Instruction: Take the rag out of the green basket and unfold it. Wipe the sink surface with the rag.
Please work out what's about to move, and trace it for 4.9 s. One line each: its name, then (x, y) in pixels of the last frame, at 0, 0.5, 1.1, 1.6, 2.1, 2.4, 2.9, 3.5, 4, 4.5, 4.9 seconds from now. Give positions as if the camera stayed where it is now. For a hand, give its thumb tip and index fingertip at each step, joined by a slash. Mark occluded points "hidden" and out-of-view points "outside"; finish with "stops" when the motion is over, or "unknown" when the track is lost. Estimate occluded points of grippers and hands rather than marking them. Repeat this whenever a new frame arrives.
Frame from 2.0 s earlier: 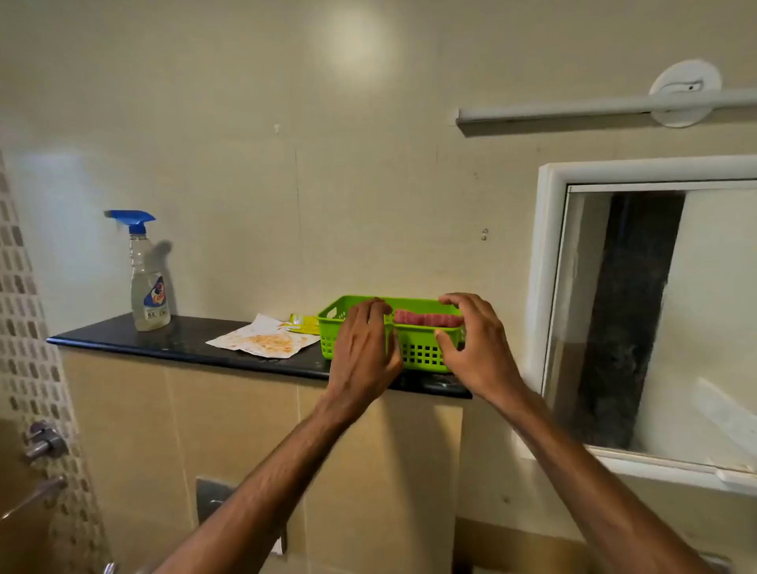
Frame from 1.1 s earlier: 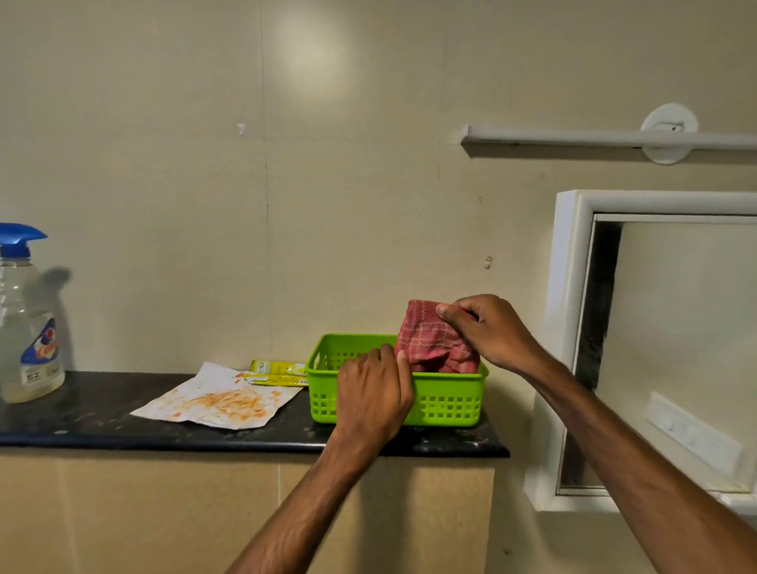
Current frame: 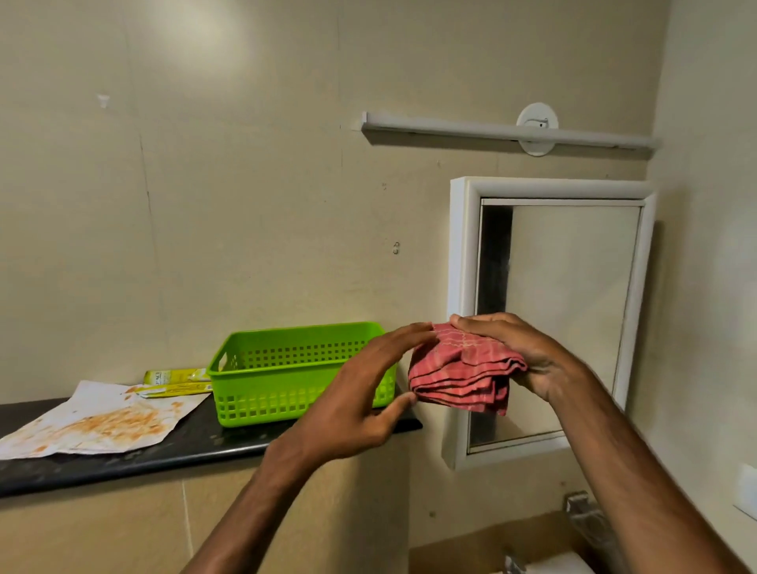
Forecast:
red checkered rag: (464, 368) (447, 398) (451, 401) (464, 420) (453, 433) (451, 412) (458, 405) (481, 544) outside outside outside
left hand: (415, 392)/(434, 333) (435, 353)/(439, 343) (443, 377)/(427, 365) (433, 384)/(409, 423) (437, 373)/(427, 424) (425, 362)/(455, 399) (447, 367)/(470, 408) (449, 518)/(458, 523) outside outside outside
right hand: (452, 323)/(443, 334) (438, 347)/(429, 348) (465, 359)/(458, 351) (477, 369)/(484, 372) (445, 398)/(446, 374) (425, 428)/(432, 365) (444, 419)/(447, 358) (477, 529)/(472, 517) outside outside outside

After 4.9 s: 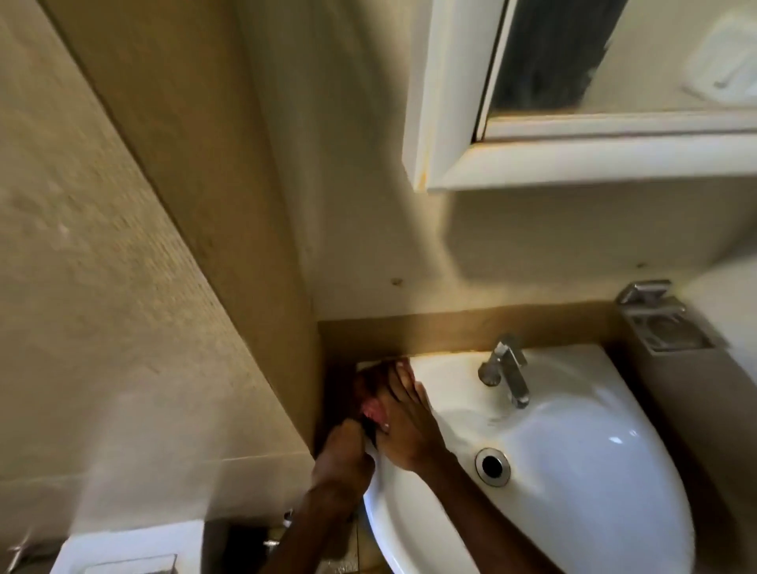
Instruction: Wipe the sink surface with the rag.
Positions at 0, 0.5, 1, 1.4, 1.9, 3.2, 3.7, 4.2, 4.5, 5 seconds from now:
red checkered rag: (381, 395) (378, 392) (386, 383) (401, 393) (428, 378) hidden hidden (411, 395) (403, 413) (385, 502)
left hand: (357, 459)/(365, 449) (361, 440)/(356, 429) (373, 405)/(372, 389) (378, 431)/(370, 403) (381, 427)/(382, 379) unknown
right hand: (371, 424)/(372, 370) (366, 408)/(368, 372) (374, 400)/(379, 366) (396, 407)/(403, 373) (426, 383)/(439, 356) unknown

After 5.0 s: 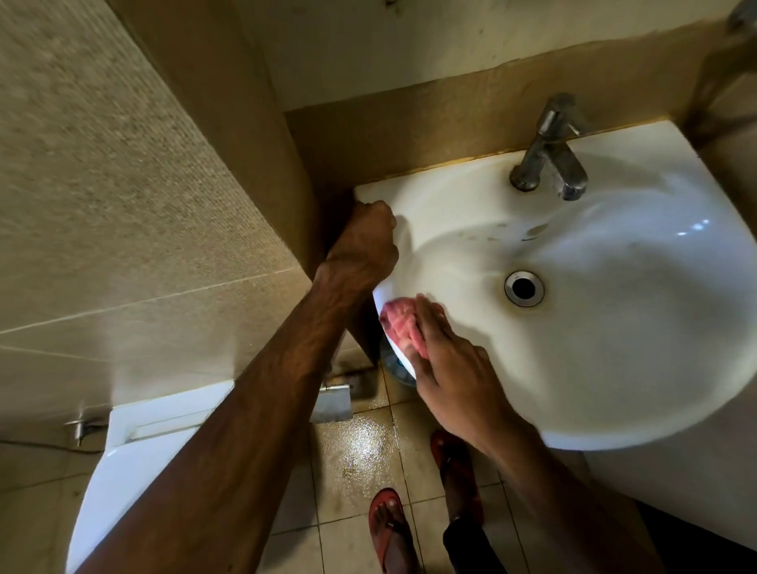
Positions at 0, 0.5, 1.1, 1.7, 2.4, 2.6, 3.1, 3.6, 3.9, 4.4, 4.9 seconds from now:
red checkered rag: (407, 325) (483, 246) (414, 273) (389, 332) (478, 415) (456, 391) (441, 290) (440, 332) (490, 296) (474, 348) (480, 393)
left hand: (379, 245)/(386, 217) (379, 243)/(385, 218) (377, 249)/(384, 219) (371, 254)/(385, 214) (377, 268)/(384, 214) (376, 266)/(385, 213) (380, 268)/(388, 213) (379, 267)/(387, 213) (377, 274)/(389, 219) (381, 273)/(387, 216) (385, 275)/(387, 218)
right hand: (408, 337)/(421, 282) (476, 230)/(496, 243) (409, 280)/(417, 254) (390, 342)/(390, 293) (476, 429)/(468, 368) (454, 390)/(446, 344) (430, 309)/(432, 289) (437, 339)/(440, 303) (491, 313)/(494, 280) (479, 352)/(471, 314) (495, 399)/(478, 380)

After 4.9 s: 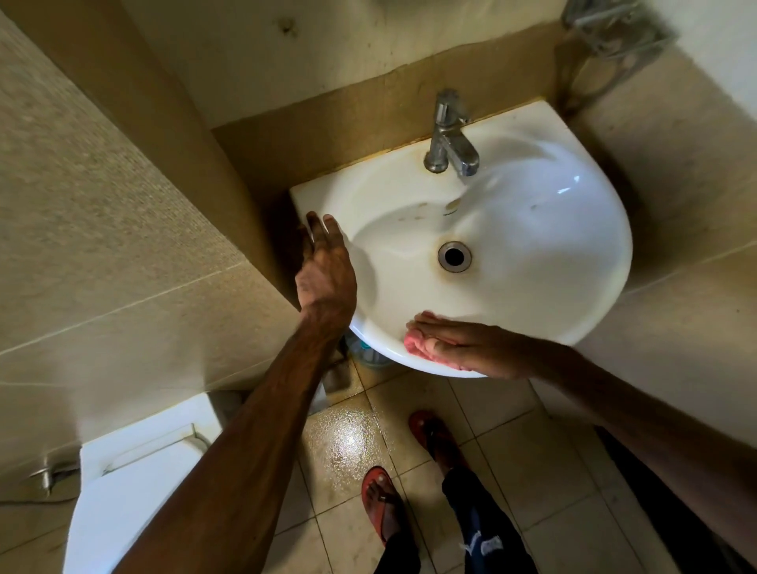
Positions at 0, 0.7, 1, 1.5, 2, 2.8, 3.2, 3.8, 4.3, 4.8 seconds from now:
red checkered rag: (426, 346) (431, 338) (382, 253) (420, 227) (386, 329) (418, 355) (380, 348) (336, 320) (417, 366) (447, 332)
left hand: (331, 262)/(324, 212) (335, 264)/(326, 214) (332, 262)/(326, 212) (323, 259)/(323, 215) (321, 267)/(327, 218) (325, 280)/(329, 234) (326, 274)/(329, 229) (342, 263)/(333, 247) (400, 308)/(391, 296) (409, 302)/(414, 290)
right hand: (437, 347)/(424, 337) (431, 345)/(422, 332) (382, 255)/(376, 257) (419, 226)/(433, 212) (384, 338)/(375, 306) (422, 386)/(397, 357) (395, 368)/(379, 315) (329, 311)/(342, 282) (441, 382)/(411, 338) (451, 329)/(439, 308)

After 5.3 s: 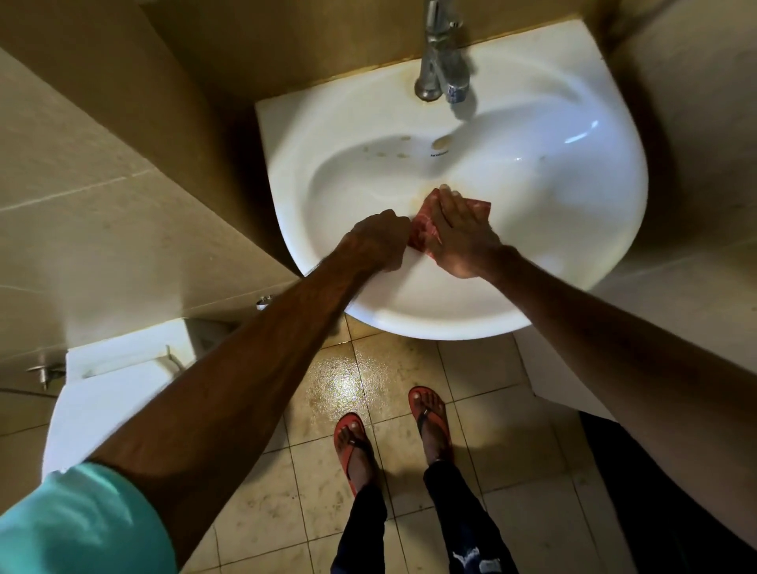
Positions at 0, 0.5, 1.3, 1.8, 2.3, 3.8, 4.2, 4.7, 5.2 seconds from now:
red checkered rag: (442, 221) (436, 317) (455, 243) (420, 331) (404, 330) (519, 280) (465, 233) (459, 205) (439, 199)
left hand: (392, 252)/(398, 233) (382, 252)/(388, 248) (388, 257)/(395, 241) (387, 253)/(393, 244) (391, 249)/(397, 238) (398, 245)/(399, 237) (398, 241)/(398, 233) stops
right hand: (430, 241)/(444, 226) (432, 318)/(418, 286) (440, 256)/(443, 225) (426, 370)/(401, 300) (419, 346)/(386, 297) (495, 283)/(490, 283) (443, 260)/(438, 234) (435, 241)/(437, 217) (423, 227)/(413, 198)

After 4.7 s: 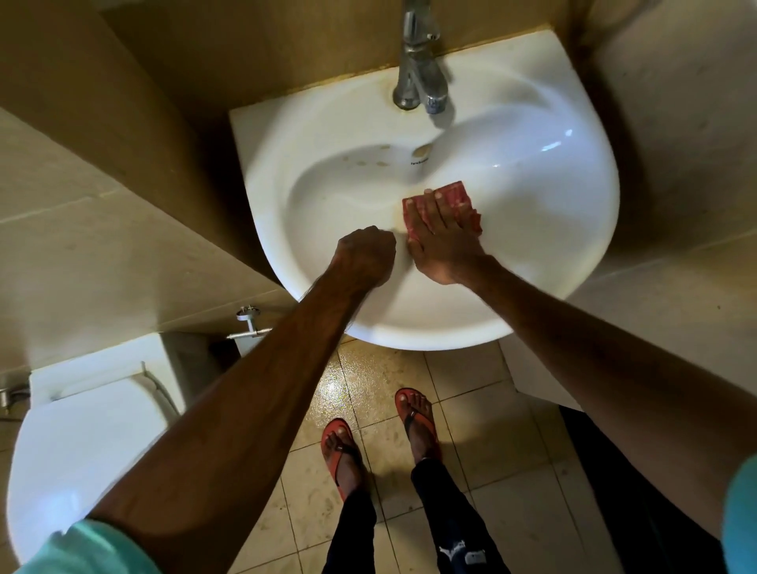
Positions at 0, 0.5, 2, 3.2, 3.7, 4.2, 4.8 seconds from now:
red checkered rag: (440, 212) (421, 207) (549, 287) (572, 277) (582, 230) (524, 238) (494, 242)
left hand: (378, 251)/(380, 243) (382, 254)/(381, 238) (426, 295)/(418, 283) (431, 299)/(425, 275) (432, 297)/(428, 274) (432, 284)/(429, 270) (419, 281)/(423, 267)
right hand: (418, 248)/(419, 224) (406, 235)/(395, 206) (514, 303)/(526, 266) (515, 289)/(579, 257) (553, 264)/(577, 223) (481, 266)/(484, 220) (481, 266)/(455, 241)

